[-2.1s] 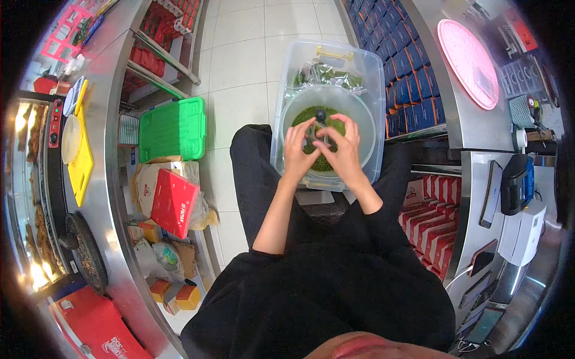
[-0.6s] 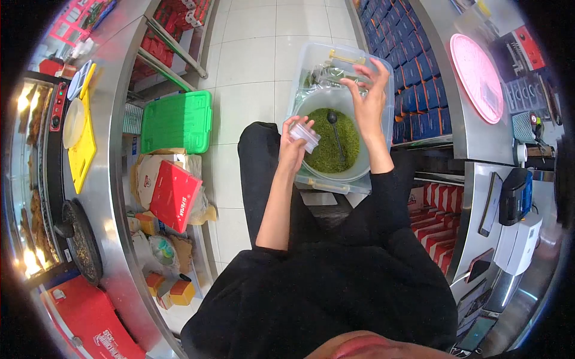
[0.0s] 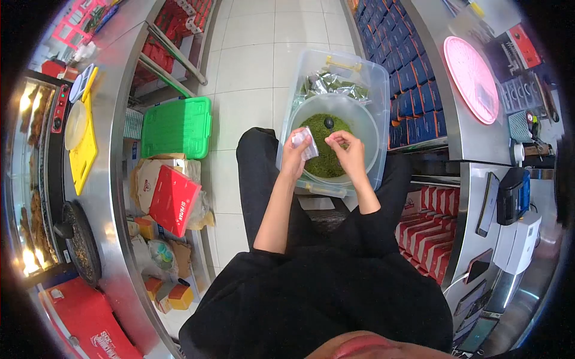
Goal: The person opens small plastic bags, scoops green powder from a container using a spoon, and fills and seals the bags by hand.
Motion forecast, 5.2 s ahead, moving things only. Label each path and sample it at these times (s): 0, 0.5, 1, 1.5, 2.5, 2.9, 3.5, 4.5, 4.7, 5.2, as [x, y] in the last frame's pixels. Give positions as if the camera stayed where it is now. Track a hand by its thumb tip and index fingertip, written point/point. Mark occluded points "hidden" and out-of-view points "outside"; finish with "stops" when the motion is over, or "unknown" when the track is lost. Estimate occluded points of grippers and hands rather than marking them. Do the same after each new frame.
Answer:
black plastic spoon: [330, 127] [330, 127] [330, 127] [330, 127] [330, 127] [330, 127] [332, 125] [339, 134] [335, 137] [335, 148]
small stack of empty clear zip bags: [305, 144] [315, 149] [314, 165] hidden hidden [302, 158] hidden hidden hidden hidden
small clear zip bag: hidden hidden [338, 143] [339, 157] [351, 152] [343, 159] [281, 127] [311, 138] [314, 141] [329, 142]
left hand: [311, 138]/[306, 130] [313, 138]/[315, 135] [326, 144]/[330, 138] [334, 162]/[331, 156] [342, 159]/[339, 151] [339, 168]/[338, 146] [292, 128]/[278, 112] [321, 146]/[310, 124] [326, 149]/[316, 128] [334, 151]/[327, 130]
right hand: [325, 141]/[330, 139] [327, 146]/[328, 146] [351, 139]/[349, 137] [335, 154]/[338, 153] [365, 159]/[366, 150] [341, 156]/[344, 149] [335, 134]/[338, 135] [350, 144]/[341, 141] [351, 151]/[343, 142] [334, 148]/[336, 142]

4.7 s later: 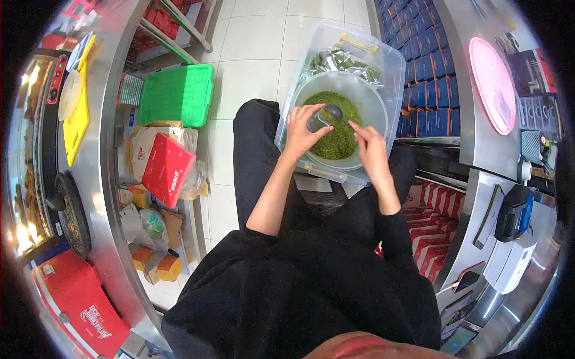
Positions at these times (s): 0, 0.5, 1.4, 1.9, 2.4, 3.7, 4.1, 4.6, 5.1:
black plastic spoon: [342, 118] [341, 130] [338, 151] stops
small stack of empty clear zip bags: hidden hidden hidden hidden [319, 122] hidden hidden [336, 154] hidden
small clear zip bag: [319, 120] [335, 123] [345, 141] [343, 139] [378, 105] hidden hidden hidden hidden
small clear zip bag: hidden hidden hidden hidden hidden [349, 121] [327, 120] [339, 123] [350, 148]
left hand: [330, 130]/[323, 107] [339, 134]/[334, 110] [337, 141]/[337, 136] [336, 135]/[335, 131] [322, 121]/[308, 89] [335, 129]/[333, 126] [334, 135]/[332, 131] [343, 132]/[337, 122] [348, 160]/[352, 135]
right hand: [357, 136]/[350, 125] [339, 130]/[343, 124] [353, 139]/[371, 112] [349, 133]/[370, 100] [363, 100]/[374, 89] [367, 126]/[372, 126] [339, 134]/[340, 131] [346, 128]/[355, 118] [355, 152]/[355, 135]

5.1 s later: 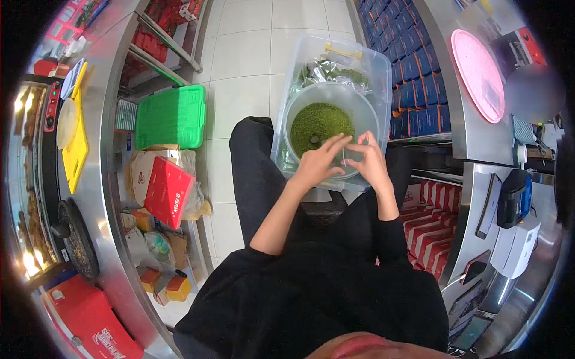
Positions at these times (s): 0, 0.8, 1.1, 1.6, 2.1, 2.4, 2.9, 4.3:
black plastic spoon: [315, 141] [306, 120] [326, 155] [348, 131] [335, 121] stops
small stack of empty clear zip bags: hidden hidden hidden [298, 156] [306, 143] [305, 154] [310, 158] [321, 135]
small clear zip bag: [343, 157] [271, 122] [272, 125] [308, 130] [319, 133] [324, 137] [328, 145] hidden
left hand: [343, 169]/[345, 145] [284, 125]/[269, 103] [286, 127]/[271, 105] [317, 141]/[308, 115] [327, 145]/[318, 119] [311, 132]/[311, 127] [324, 142]/[324, 140] [309, 128]/[312, 123]
right hand: [349, 161]/[348, 144] [317, 126]/[314, 123] [330, 154]/[324, 153] [356, 139]/[348, 134] [337, 139]/[343, 132] [335, 141]/[336, 137] [335, 142]/[357, 119] [335, 135]/[332, 130]

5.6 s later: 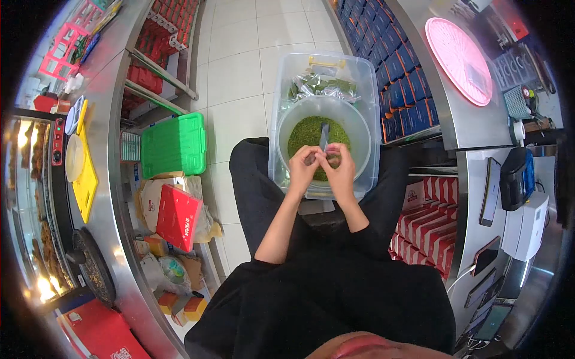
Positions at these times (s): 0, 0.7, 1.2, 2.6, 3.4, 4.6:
black plastic spoon: [325, 131] [325, 131] [325, 131] [329, 165] [318, 131] [318, 131]
small clear zip bag: [323, 144] [329, 149] [327, 159] [269, 142] [305, 144] [315, 155]
left hand: [323, 155]/[322, 152] [326, 158]/[322, 152] [327, 158]/[313, 134] [283, 142]/[266, 122] [315, 154]/[303, 132] [310, 154]/[307, 151]
right hand: [325, 153]/[332, 145] [334, 152]/[338, 146] [342, 164]/[339, 151] [336, 164]/[332, 167] [331, 145]/[333, 129] [322, 151]/[335, 122]

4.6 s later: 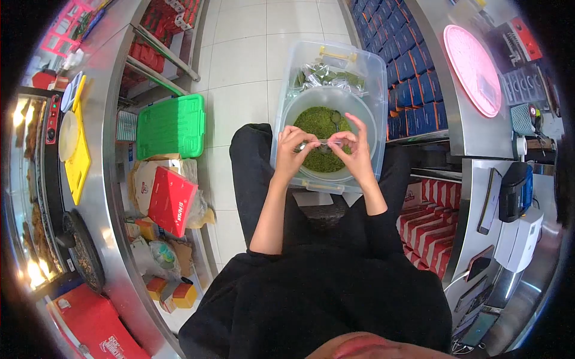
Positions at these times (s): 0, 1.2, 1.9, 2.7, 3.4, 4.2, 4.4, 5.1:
small clear zip bag: hidden hidden [337, 125] [339, 137] [341, 146] [344, 158] [345, 154] [340, 154]
left hand: [318, 146]/[316, 142] [307, 136]/[298, 108] [322, 141]/[321, 138] [306, 130]/[308, 124] [331, 145]/[329, 143] [347, 159]/[340, 158] [343, 156]/[341, 152] [330, 152]/[316, 129]
right hand: [331, 144]/[347, 115] [308, 141]/[308, 136] [330, 140]/[333, 139] [332, 137]/[334, 135] [369, 154]/[377, 155] [346, 161]/[346, 155] [346, 157]/[350, 158] [354, 161]/[352, 157]

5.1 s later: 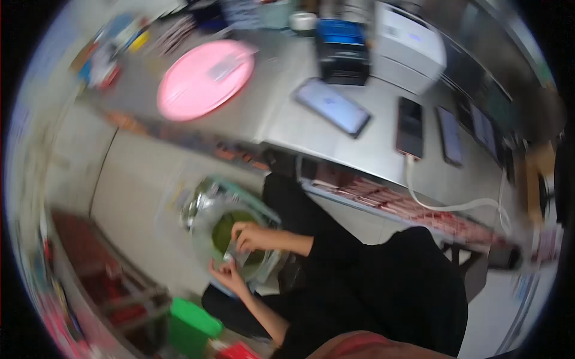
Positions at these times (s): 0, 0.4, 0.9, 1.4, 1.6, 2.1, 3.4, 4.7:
black plastic spoon: hidden hidden [235, 212] [265, 237] [250, 243] [223, 235] [228, 239] [228, 239]
small clear zip bag: [235, 254] [227, 269] [193, 295] [191, 292] [191, 290] [205, 276] [222, 267] hidden
pack of spare clear zip bags: [226, 66] [226, 66] [226, 66] [226, 66] [226, 66] [226, 66] [226, 66] [161, 91]
left hand: [233, 260]/[214, 259] [238, 267]/[218, 259] [189, 302]/[183, 291] [189, 299]/[186, 286] [193, 288]/[184, 283] [214, 271]/[194, 269] [221, 268]/[217, 267] [209, 271]/[213, 267]
right hand: [242, 249]/[237, 250] [228, 259]/[226, 256] [238, 227]/[236, 219] [252, 241]/[255, 241] [240, 249]/[244, 252] [215, 252]/[211, 251] [220, 263]/[202, 244] [166, 99]/[155, 88]

